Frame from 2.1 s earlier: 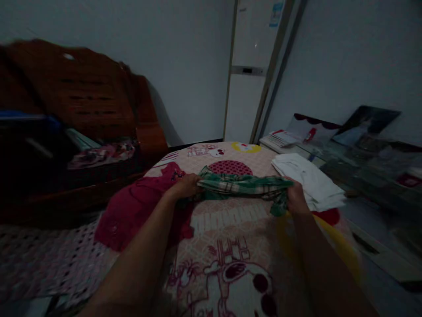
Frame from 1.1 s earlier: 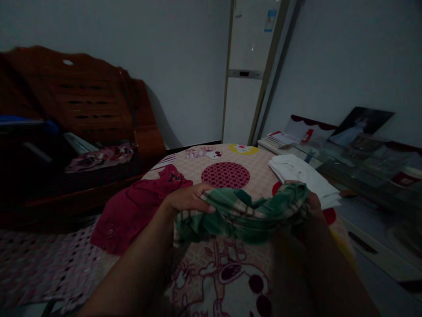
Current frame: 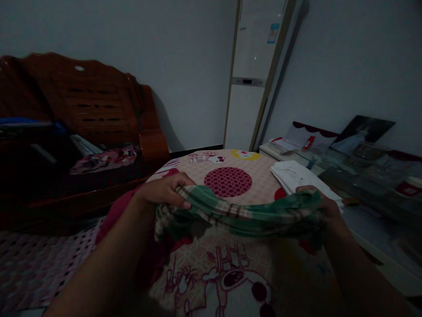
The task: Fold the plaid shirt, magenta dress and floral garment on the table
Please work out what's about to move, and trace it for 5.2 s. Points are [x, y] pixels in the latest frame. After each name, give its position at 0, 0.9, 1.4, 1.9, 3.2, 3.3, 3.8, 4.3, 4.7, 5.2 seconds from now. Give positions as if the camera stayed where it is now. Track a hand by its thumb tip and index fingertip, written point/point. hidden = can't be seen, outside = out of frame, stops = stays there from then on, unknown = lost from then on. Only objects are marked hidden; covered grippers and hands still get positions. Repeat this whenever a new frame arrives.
green plaid shirt: [243, 217] [233, 201] [231, 200] [230, 205] [227, 197] [226, 197] [234, 198] [238, 199] stops
magenta dress: [119, 216] [119, 216] [119, 216] [119, 216] [119, 216] [119, 216] [119, 216] [119, 216] [119, 216] [135, 220]
left hand: [192, 205]/[195, 201] [200, 171]/[201, 164] [197, 188]/[200, 185] [196, 190]/[199, 187] [196, 187]/[199, 186] [196, 187]/[199, 186] [188, 199]/[188, 192] [185, 206]/[185, 204] [185, 201]/[189, 201] [180, 202]/[166, 189]

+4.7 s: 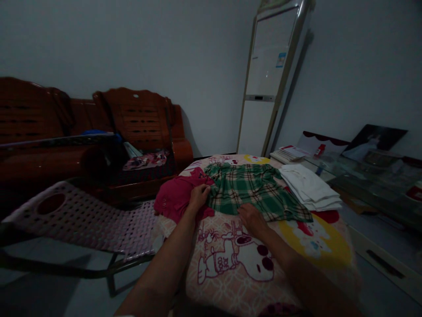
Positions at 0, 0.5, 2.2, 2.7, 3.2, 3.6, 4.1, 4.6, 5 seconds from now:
left hand: [208, 187]/[210, 189] [204, 189]/[194, 180] unknown
right hand: [238, 216]/[237, 216] [243, 214]/[240, 217] [243, 215]/[239, 216] [242, 215]/[239, 217] [245, 210]/[240, 210] [248, 206]/[244, 206] [249, 205]/[245, 205] [250, 204]/[247, 205] [248, 206]/[246, 208]

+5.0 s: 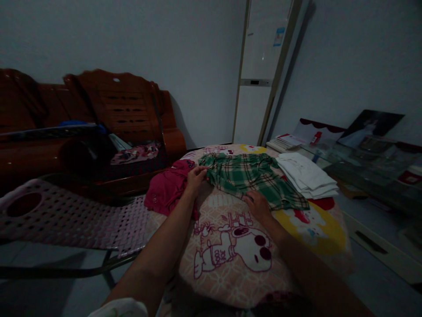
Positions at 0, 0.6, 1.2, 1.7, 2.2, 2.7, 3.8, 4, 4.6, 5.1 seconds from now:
left hand: [208, 170]/[208, 169] [209, 183]/[211, 182] [208, 170]/[206, 168] [209, 163]/[208, 154] [204, 167]/[204, 166] [236, 186]/[231, 194] [238, 198]/[241, 197] [235, 195]/[237, 194] [184, 167]/[179, 167] [183, 165]/[178, 167]
right hand: [245, 197]/[243, 199] [250, 195]/[250, 199] [253, 193]/[250, 195] [246, 196]/[248, 192] [246, 200]/[244, 197] [238, 200]/[238, 196] [243, 200]/[243, 204] [245, 198]/[243, 200] [249, 195]/[247, 194] [245, 201]/[245, 204]

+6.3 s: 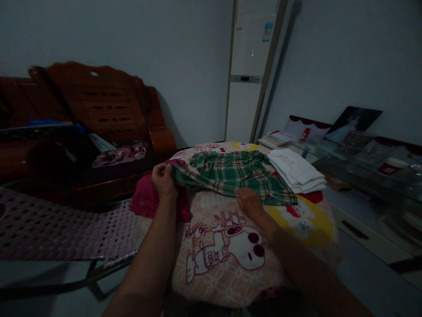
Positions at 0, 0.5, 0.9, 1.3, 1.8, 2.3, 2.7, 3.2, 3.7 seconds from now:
green plaid shirt: [235, 175] [235, 175] [235, 174] [233, 179] [233, 187] [231, 191] stops
left hand: [170, 165]/[165, 167] [169, 166]/[164, 170] [172, 165]/[167, 167] [193, 184]/[191, 182] [198, 210]/[191, 214] [200, 169]/[199, 161] [198, 164]/[199, 161] [190, 164]/[190, 150] [198, 161]/[200, 158]
right hand: [239, 198]/[237, 195] [233, 198]/[236, 193] [244, 191]/[239, 190] [268, 195]/[265, 195] [260, 218]/[265, 222] [252, 200]/[256, 207] stops

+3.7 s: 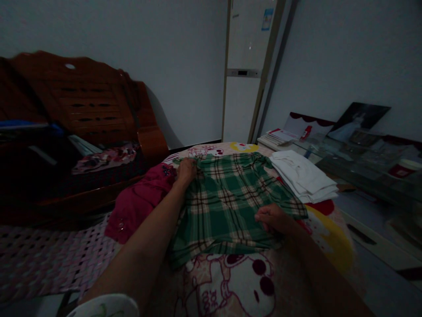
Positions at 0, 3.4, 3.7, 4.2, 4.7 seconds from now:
left hand: [192, 167]/[194, 162] [188, 170]/[190, 169] [189, 171]/[190, 169] [187, 165]/[186, 165] unknown
right hand: [256, 217]/[261, 224] [228, 192]/[227, 195] stops

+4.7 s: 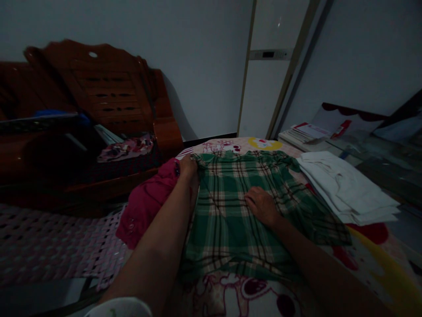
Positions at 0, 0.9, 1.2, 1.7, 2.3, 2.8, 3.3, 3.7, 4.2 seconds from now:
green plaid shirt: [244, 209] [244, 210] [245, 210] [246, 210] [249, 204] [249, 204] [249, 204] [249, 201] [246, 204]
right hand: [247, 198]/[245, 201] [270, 163]/[273, 164] [273, 160]/[276, 161] [277, 163]/[276, 163] [268, 212]/[266, 213] [274, 220]/[271, 223] stops

